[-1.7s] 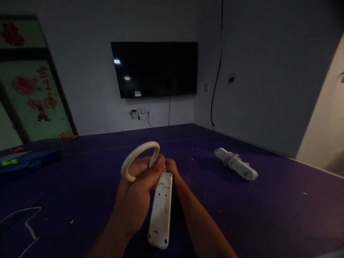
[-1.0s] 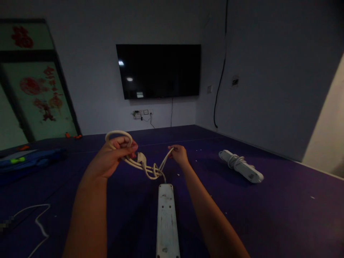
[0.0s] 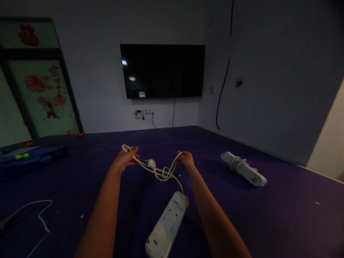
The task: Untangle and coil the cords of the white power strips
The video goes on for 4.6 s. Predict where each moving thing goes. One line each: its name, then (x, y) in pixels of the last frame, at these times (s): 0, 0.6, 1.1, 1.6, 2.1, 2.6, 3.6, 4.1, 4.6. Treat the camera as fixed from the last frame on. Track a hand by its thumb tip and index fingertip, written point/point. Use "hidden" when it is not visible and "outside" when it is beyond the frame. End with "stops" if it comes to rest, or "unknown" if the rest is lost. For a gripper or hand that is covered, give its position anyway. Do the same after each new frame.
white power strip with cord: (168, 223) (172, 222) (173, 221) (173, 221) (173, 223) (185, 205) (178, 210) stops
left hand: (138, 149)/(136, 151) (136, 152)/(133, 155) (132, 159)/(128, 160) unknown
right hand: (177, 152)/(176, 155) (173, 155)/(171, 154) (177, 159)/(176, 157) (172, 160)/(172, 159) (173, 187)/(170, 184) (171, 178)/(166, 180) (149, 177)/(145, 175) (150, 169)/(147, 172) (156, 162)/(152, 169)

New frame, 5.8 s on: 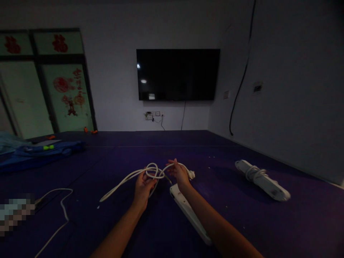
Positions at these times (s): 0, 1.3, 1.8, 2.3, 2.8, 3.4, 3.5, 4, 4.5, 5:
white power strip with cord: (187, 211) (186, 212) (187, 212) (187, 212) (186, 214) (188, 217) (188, 218) (185, 212) (188, 211) (192, 211)
left hand: (157, 179)/(149, 167) (149, 178)/(142, 165) (154, 178)/(149, 183) (158, 177)/(157, 169) (159, 176)/(155, 168) (156, 174)/(153, 167) (156, 173)/(152, 167) (151, 173)/(147, 167) (152, 179)/(152, 176) (119, 139)/(110, 141)
right hand: (174, 159)/(169, 162) (173, 162)/(166, 163) (170, 162)/(162, 165) (163, 167)/(157, 173) (159, 174)/(156, 171) (157, 179)/(155, 172) (158, 180)/(155, 174) (152, 183)/(153, 183) (172, 153)/(171, 159) (194, 143)/(193, 149)

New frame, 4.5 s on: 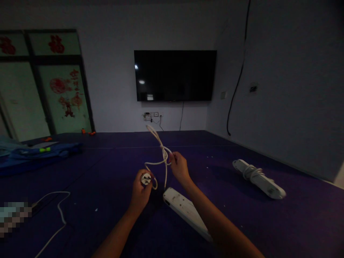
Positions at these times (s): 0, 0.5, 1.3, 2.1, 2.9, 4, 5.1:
left hand: (150, 180)/(150, 177) (116, 141)/(107, 143) (144, 128)/(151, 135) (169, 149)/(167, 144) (175, 146)/(174, 146) (169, 140)/(168, 148) (121, 125)/(117, 128)
right hand: (170, 154)/(169, 160) (192, 143)/(191, 149) (176, 142)/(175, 143) (186, 139)/(184, 138) (170, 142)/(169, 139) (170, 150)/(164, 139) unknown

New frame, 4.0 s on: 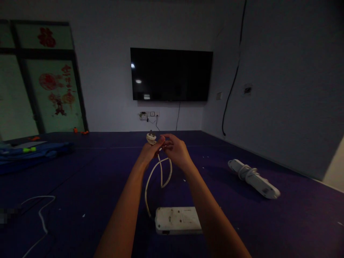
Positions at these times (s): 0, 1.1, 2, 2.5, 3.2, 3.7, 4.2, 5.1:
white power strip with cord: (180, 220) (181, 220) (179, 220) (179, 220) (175, 221) (178, 218) (181, 219) (173, 212)
left hand: (164, 139)/(163, 147) (111, 121)/(106, 125) (118, 123)/(113, 125) (131, 127)/(124, 120) (127, 128)/(116, 121) (170, 171)/(169, 170) (160, 144)/(166, 148) (124, 128)/(126, 133)

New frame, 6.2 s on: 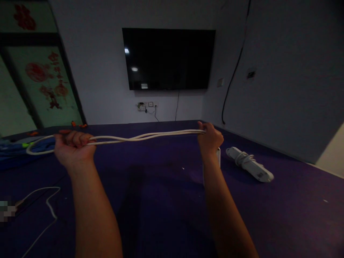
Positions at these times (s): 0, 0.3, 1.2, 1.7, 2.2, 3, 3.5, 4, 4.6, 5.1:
white power strip with cord: (211, 165) (213, 164) (208, 159) (195, 157) (194, 167) (173, 187) (162, 188) (167, 180) (172, 192) (182, 188)
left hand: (50, 133)/(61, 136) (27, 142)/(36, 145) (90, 127)/(93, 129) (145, 130)/(146, 132) (141, 123)/(143, 127) (158, 131)/(145, 124) unknown
right hand: (199, 124)/(201, 129) (210, 124)/(208, 133) unknown

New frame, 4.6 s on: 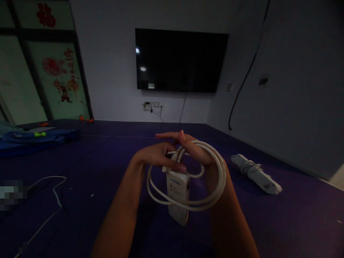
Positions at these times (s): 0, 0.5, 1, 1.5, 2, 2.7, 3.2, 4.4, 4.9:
white power strip with cord: (178, 193) (188, 190) (176, 160) (176, 154) (161, 152) (174, 156) (167, 153) (171, 157) (171, 156)
left hand: (183, 172)/(181, 171) (178, 148)/(178, 151) (173, 140)/(171, 143) (168, 133)/(166, 135) (159, 130)/(159, 128) (158, 143)/(157, 146) (156, 136)/(154, 142) (162, 131)/(163, 141) (171, 136)/(169, 133)

